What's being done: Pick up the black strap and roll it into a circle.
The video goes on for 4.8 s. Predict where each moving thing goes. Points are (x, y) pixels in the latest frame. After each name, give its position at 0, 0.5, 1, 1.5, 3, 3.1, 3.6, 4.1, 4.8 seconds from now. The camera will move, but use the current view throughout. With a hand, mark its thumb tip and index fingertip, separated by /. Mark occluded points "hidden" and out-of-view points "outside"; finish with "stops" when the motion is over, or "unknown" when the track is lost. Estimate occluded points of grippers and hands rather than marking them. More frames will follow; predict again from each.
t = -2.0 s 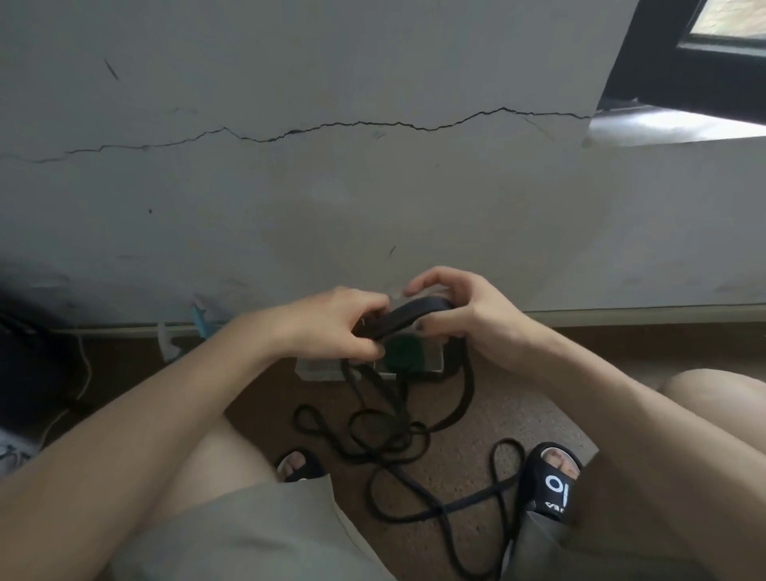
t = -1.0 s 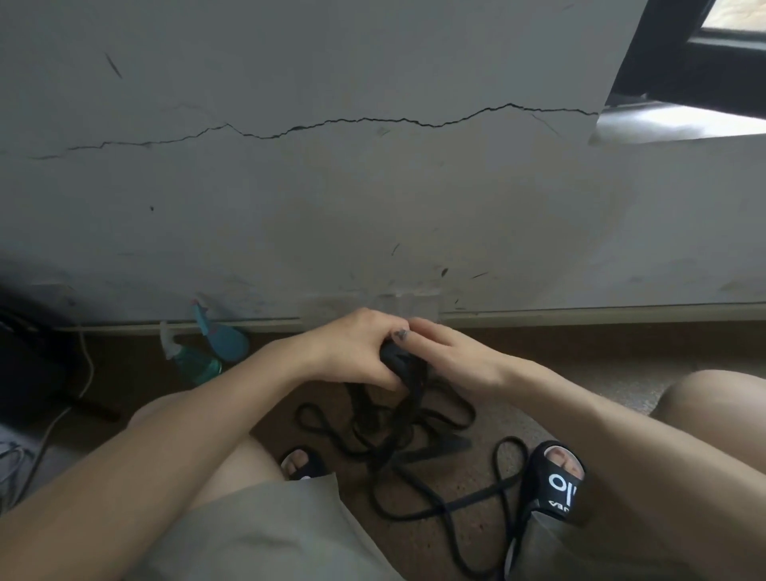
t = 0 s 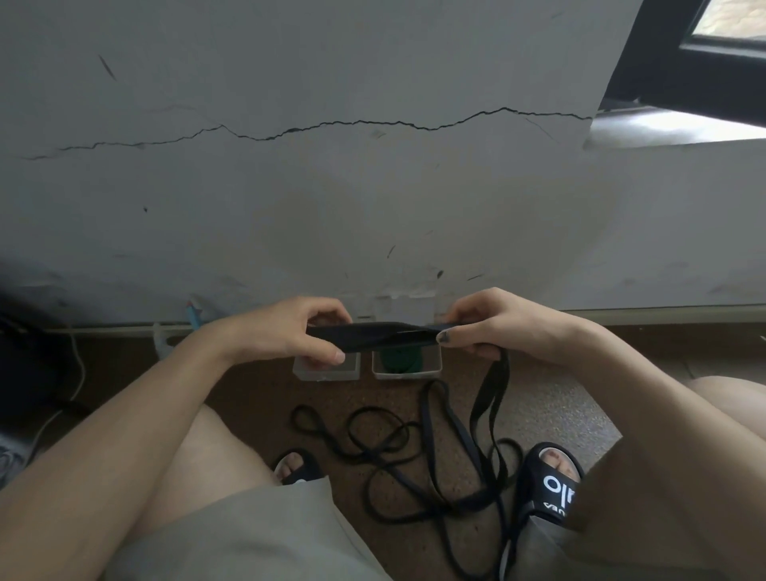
black strap: (385, 334) (383, 315) (381, 310) (384, 315) (386, 327) (380, 329) (390, 338) (404, 330) (386, 319)
left hand: (346, 356)/(353, 335) (353, 292)/(355, 312) (345, 274)/(332, 299) (348, 274)/(335, 290) (375, 321)/(354, 322) (364, 339)/(345, 329) (396, 345)/(384, 329) (366, 381)/(366, 315) (328, 335)/(306, 323)
right hand: (438, 336)/(449, 346) (430, 318)/(427, 311) (431, 319)/(413, 356) (417, 305)/(395, 341) (403, 329)/(411, 360) (401, 328)/(417, 357) (401, 337)/(411, 362) (406, 340)/(412, 336) (458, 336)/(470, 336)

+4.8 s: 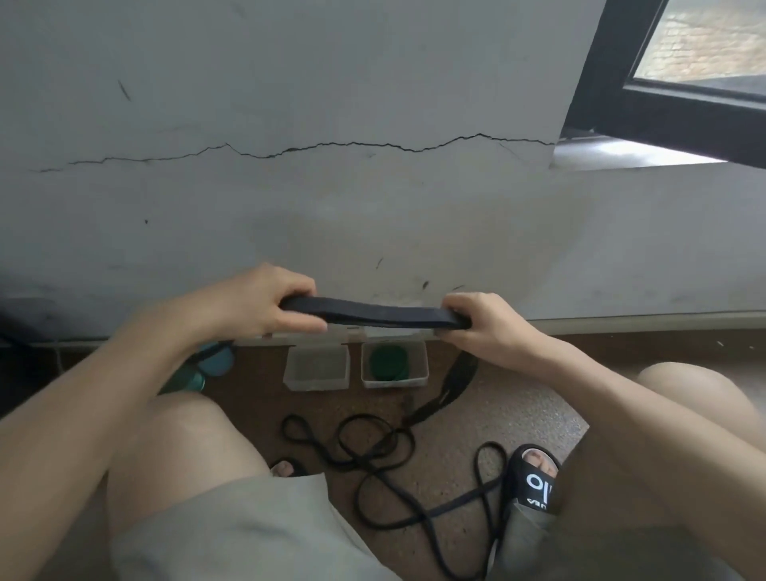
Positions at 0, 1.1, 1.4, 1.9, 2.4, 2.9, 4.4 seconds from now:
black strap: (378, 315) (378, 314) (384, 297) (394, 310) (387, 322) (397, 301) (390, 284)
left hand: (326, 329)/(306, 318) (390, 346)/(383, 334) (342, 313)/(326, 322) (402, 330)/(396, 327) (321, 348)/(307, 347) (400, 315)/(394, 319) (329, 297)/(327, 310)
right hand: (443, 332)/(453, 329) (399, 311)/(384, 278) (442, 303)/(433, 294) (418, 296)/(403, 278) (474, 302)/(463, 293) (419, 295)/(407, 270) (468, 292)/(450, 274)

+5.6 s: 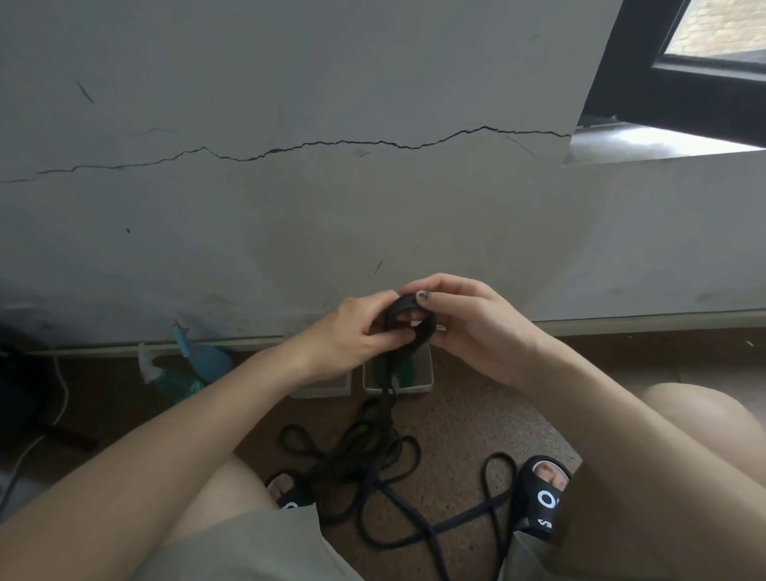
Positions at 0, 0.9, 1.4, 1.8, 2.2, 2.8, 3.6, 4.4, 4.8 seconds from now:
black strap: (405, 307) (395, 322) (399, 313) (392, 310) (393, 302) (393, 309) (395, 306) (394, 301) (389, 302)
left hand: (412, 333)/(418, 307) (413, 333)/(405, 316) (410, 323)/(407, 307) (406, 315)/(404, 304) (405, 307)/(398, 295) (414, 315)/(400, 298) (403, 308)/(389, 301) (410, 306)/(399, 289) (404, 304)/(401, 291)
right hand: (418, 300)/(402, 296) (404, 318)/(423, 307) (414, 301)/(428, 297) (405, 303)/(421, 307) (405, 297)/(406, 307) (401, 303)/(395, 316) (406, 300)/(414, 300) (407, 297)/(398, 306) (407, 296)/(390, 311)

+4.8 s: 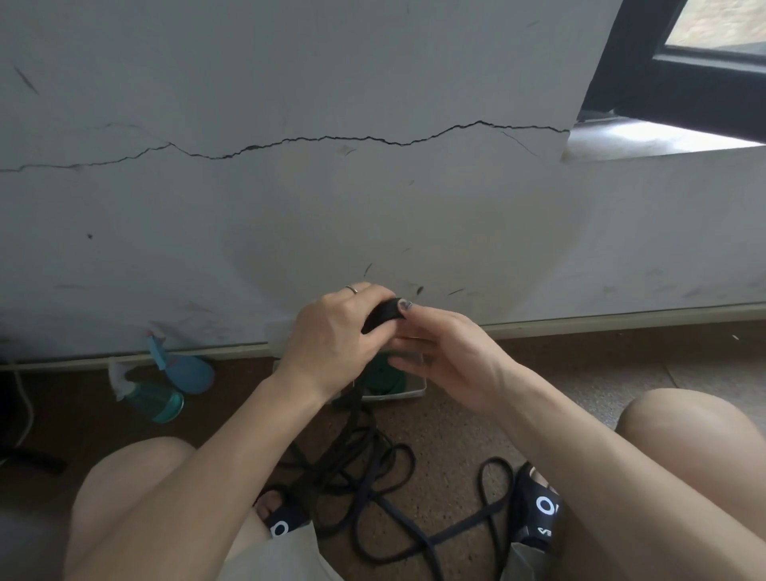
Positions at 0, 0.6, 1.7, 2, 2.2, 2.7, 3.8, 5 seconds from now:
black strap: (383, 314) (389, 311) (385, 329) (386, 318) (400, 324) (404, 326) (398, 316) (398, 321)
left hand: (399, 317)/(395, 301) (415, 318)/(405, 297) (406, 337)/(393, 321) (405, 327)/(397, 312) (402, 336)/(398, 321) (402, 339)/(391, 325) (401, 327)/(396, 314) (401, 326)/(398, 310)
right hand: (402, 307)/(383, 322) (406, 303)/(389, 316) (393, 323)/(390, 330) (403, 317)/(397, 325) (388, 329)/(398, 330) (384, 333)/(405, 328) (389, 321)/(394, 324) (405, 308)/(382, 328)

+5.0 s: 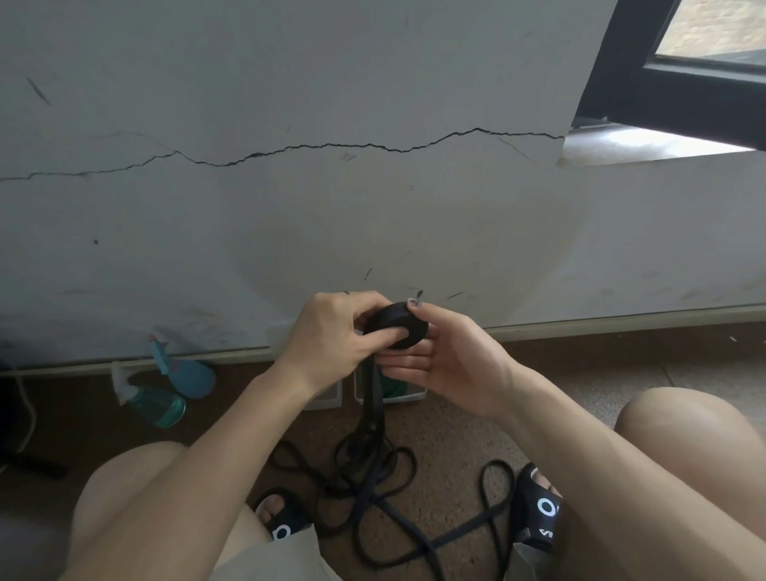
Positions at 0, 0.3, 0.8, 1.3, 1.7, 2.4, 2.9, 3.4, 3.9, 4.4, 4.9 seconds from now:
black strap: (399, 322) (400, 322) (400, 316) (411, 316) (393, 323) (382, 366) (379, 387) (361, 369) (361, 352) (378, 361) (378, 359)
left hand: (402, 327)/(399, 312) (400, 336)/(398, 313) (397, 324)/(397, 301) (402, 322)/(402, 299) (381, 328)/(386, 304) (385, 330)/(401, 353) (398, 359)/(406, 352) (375, 342)/(362, 357) (372, 321)/(365, 341) (392, 346)/(391, 345) (388, 364)/(395, 349)
right hand: (406, 310)/(383, 330) (408, 310)/(390, 328) (411, 307)/(386, 324) (430, 284)/(366, 309) (413, 287)/(362, 337) (373, 398)/(387, 335) (382, 331)/(375, 349) (393, 357)/(401, 362) (398, 339)/(402, 361) (391, 339)/(389, 370) (392, 348)/(373, 366)

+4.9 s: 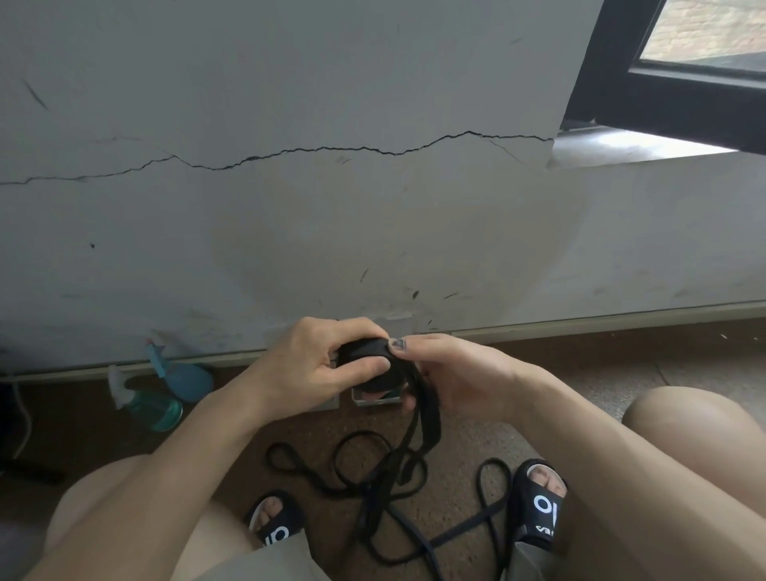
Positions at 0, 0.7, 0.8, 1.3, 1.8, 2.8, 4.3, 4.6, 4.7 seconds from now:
black strap: (373, 357) (370, 371) (358, 356) (368, 346) (378, 374) (380, 388) (379, 380) (380, 385) (377, 379)
left hand: (383, 362)/(390, 347) (388, 371)/(389, 360) (378, 366)/(374, 357) (380, 333)/(384, 324) (387, 365)/(390, 352) (393, 385)/(398, 370) (388, 367)/(391, 354) (391, 386)/(396, 372) (383, 369)/(389, 355)
right hand: (388, 346)/(369, 365) (378, 347)/(379, 367) (385, 353)/(397, 352) (394, 331)/(366, 351) (386, 345)/(361, 369) (373, 353)/(372, 384) (388, 352)/(368, 372) (372, 357)/(375, 378) (388, 342)/(370, 361)

